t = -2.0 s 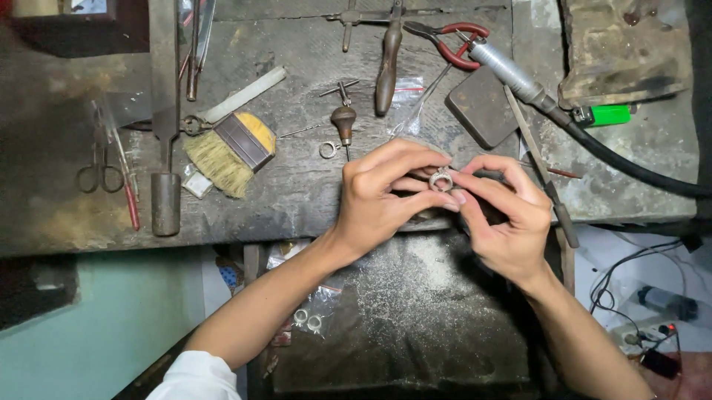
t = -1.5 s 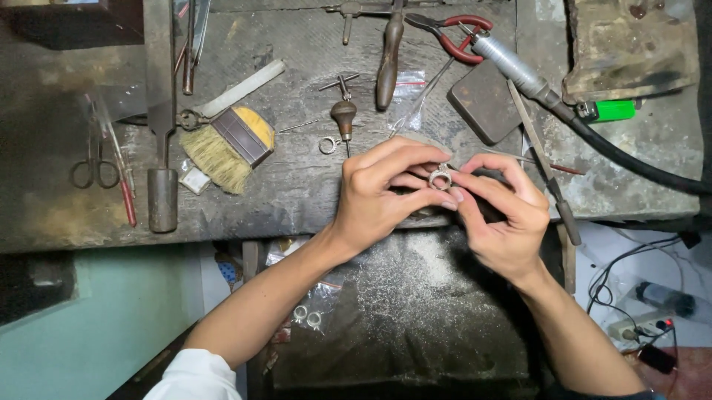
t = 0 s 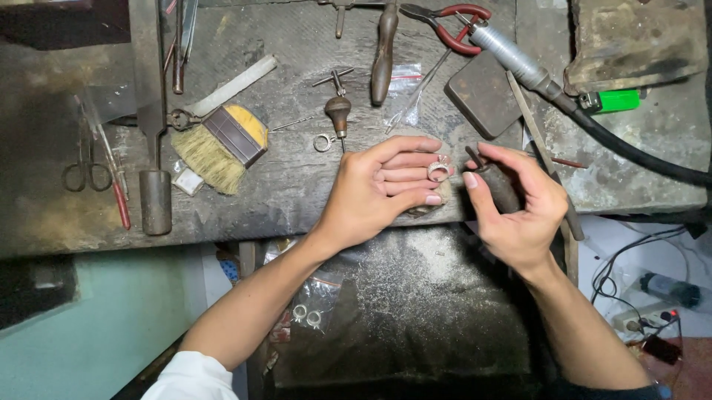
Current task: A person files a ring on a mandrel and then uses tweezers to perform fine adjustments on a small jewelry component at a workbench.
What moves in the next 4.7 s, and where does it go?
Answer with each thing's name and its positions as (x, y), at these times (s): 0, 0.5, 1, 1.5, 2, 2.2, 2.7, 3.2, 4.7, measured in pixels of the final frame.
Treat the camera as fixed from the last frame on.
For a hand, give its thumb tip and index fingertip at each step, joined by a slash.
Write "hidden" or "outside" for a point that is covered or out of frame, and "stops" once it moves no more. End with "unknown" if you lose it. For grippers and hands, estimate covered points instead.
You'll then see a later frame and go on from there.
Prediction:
silver ring with prong setting: (438, 171) (448, 186) (454, 186) (452, 187) (454, 187) (454, 187) (450, 186) (449, 187) (443, 190)
dark cylindrical rotary tool: (497, 186) (520, 208) (507, 216) (496, 221) (487, 225) (485, 227) (500, 215) (499, 208) (492, 203)
left hand: (439, 201)/(437, 145) (450, 196)/(455, 175) (449, 197)/(457, 183) (452, 198)/(447, 198) (447, 189)/(455, 185) (446, 188)/(452, 189) (449, 196)/(445, 197) (447, 190)/(456, 180) (464, 214)/(450, 169)
right hand: (470, 168)/(484, 146) (485, 189)/(485, 183) (473, 199)/(472, 193) (471, 199)/(466, 193) (474, 201)/(466, 195) (473, 204)/(466, 196) (471, 196)/(468, 192) (464, 199)/(466, 191) (461, 192)/(457, 179)

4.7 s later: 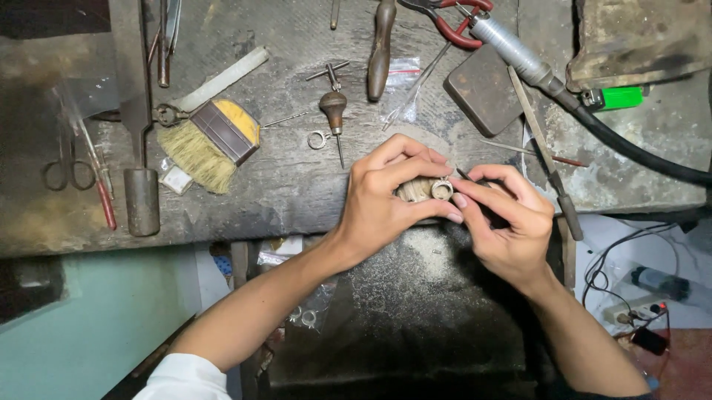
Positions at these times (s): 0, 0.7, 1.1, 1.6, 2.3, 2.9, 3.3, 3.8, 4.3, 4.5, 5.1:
silver ring with prong setting: (442, 190) (447, 186) (457, 183) (455, 181) (454, 189) (461, 191) (457, 178) (459, 188) (460, 205) (457, 204) (451, 202)
dark cylindrical rotary tool: (492, 203) (496, 203) (503, 199) (499, 202) (497, 207) (502, 213) (505, 214) (507, 225) (511, 238) (510, 236) (485, 234)
left hand: (463, 215)/(450, 169) (467, 208)/(456, 163) (465, 206)/(461, 160) (457, 196)/(452, 164) (461, 196)/(461, 184) (463, 201)/(471, 181) (456, 190)/(465, 167) (459, 196)/(471, 174) (467, 219)/(468, 198) (464, 214)/(461, 201) (459, 219)/(454, 201)
right hand: (460, 192)/(456, 178) (467, 181)/(460, 172) (468, 179)/(468, 177) (462, 185)/(465, 176) (459, 184)/(463, 180) (460, 188)/(467, 190) (470, 189)/(476, 181) (474, 195)/(477, 193) (489, 222)/(490, 212) (480, 226)/(480, 212) (468, 222)/(479, 214)

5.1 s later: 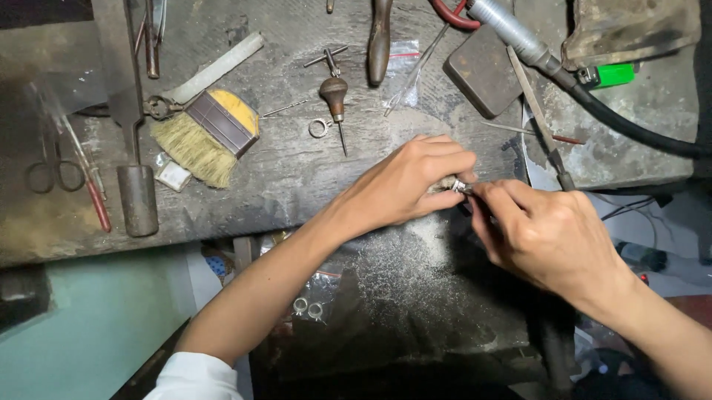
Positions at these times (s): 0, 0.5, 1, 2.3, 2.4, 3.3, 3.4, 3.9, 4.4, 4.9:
silver ring with prong setting: (457, 186) (458, 185) (457, 185) (469, 191) (469, 192) (477, 195) (475, 192) (473, 188) (475, 195) (468, 193)
dark cylindrical rotary tool: (493, 214) (496, 206) (499, 202) (533, 195) (532, 194) (518, 187) (517, 185) (509, 185) stops
left hand: (465, 202)/(461, 184) (464, 194)/(456, 186) (461, 192)/(450, 188) (494, 203)/(474, 184) (494, 205)/(475, 185) (467, 199)/(468, 172) (462, 190)/(467, 164) (443, 168)/(461, 136) (446, 177)/(458, 140) (430, 158)/(458, 143)
right hand: (475, 204)/(486, 196) (474, 201)/(495, 203) (475, 197)/(505, 210) (491, 200)/(495, 188) (493, 202)/(495, 187) (464, 200)/(491, 168) (464, 200)/(489, 168) (455, 200)/(484, 158) (450, 203)/(474, 169) (465, 211)/(487, 162)

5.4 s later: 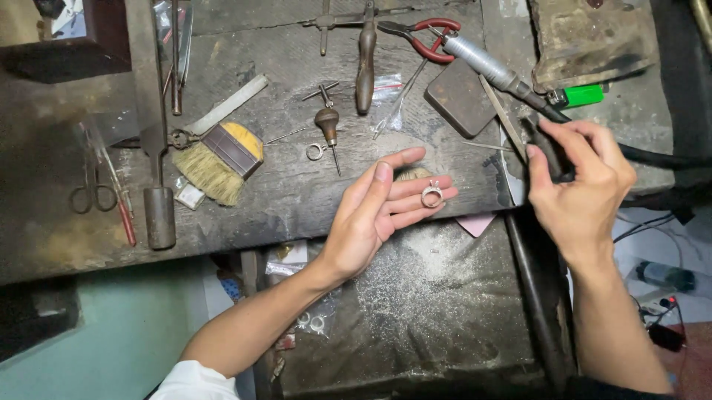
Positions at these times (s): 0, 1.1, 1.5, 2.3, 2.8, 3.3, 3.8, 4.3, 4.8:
silver ring with prong setting: (432, 196) (428, 203) (270, 120) (323, 158) (342, 163) (346, 184) hidden hidden hidden
small zip bag with white paper: hidden hidden hidden hidden hidden (344, 257) (449, 185) (451, 167) (443, 177)
left hand: (389, 167)/(425, 154) (434, 217)/(421, 161) (287, 131)/(271, 107) (349, 160)/(336, 135) (356, 173)/(359, 147) (360, 196)/(365, 166) (440, 194)/(440, 164) (445, 187)/(442, 146) (441, 196)/(440, 162)
right hand: (537, 143)/(547, 118) (533, 327)/(558, 301) (485, 281)/(490, 264) (327, 268)/(303, 251) (309, 231)/(316, 234) (364, 270)/(357, 261) (467, 174)/(446, 189) (465, 158)/(473, 146) (470, 167)/(474, 154)

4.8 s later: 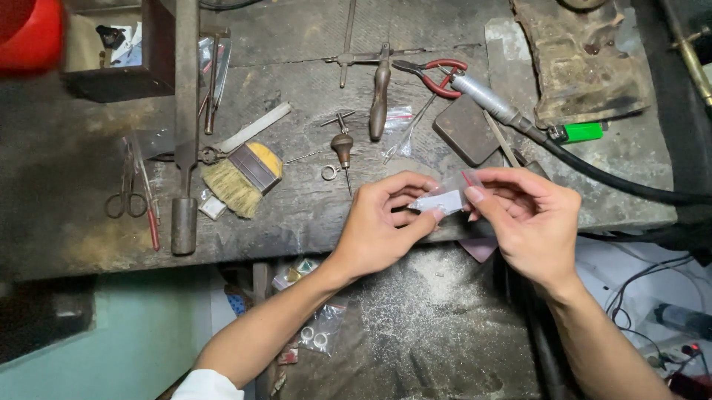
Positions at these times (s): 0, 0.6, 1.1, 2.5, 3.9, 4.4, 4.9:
silver ring with prong setting: hidden hidden hidden (363, 216) (433, 174) (445, 183) (442, 184)
small zip bag with white paper: (444, 199) (437, 204) (415, 185) (396, 181) (345, 158) stops
left hand: (441, 215)/(441, 185) (432, 214)/(438, 197) (417, 200)/(416, 175) (392, 164)/(381, 144) (438, 187)/(436, 159) (446, 196)/(447, 173) (439, 195)/(445, 178)
right hand: (470, 191)/(474, 179) (459, 182)/(461, 191) (462, 173)/(440, 173) (417, 168)/(415, 168) (448, 187)/(456, 183) (457, 174)/(462, 174) (453, 180)/(455, 181)

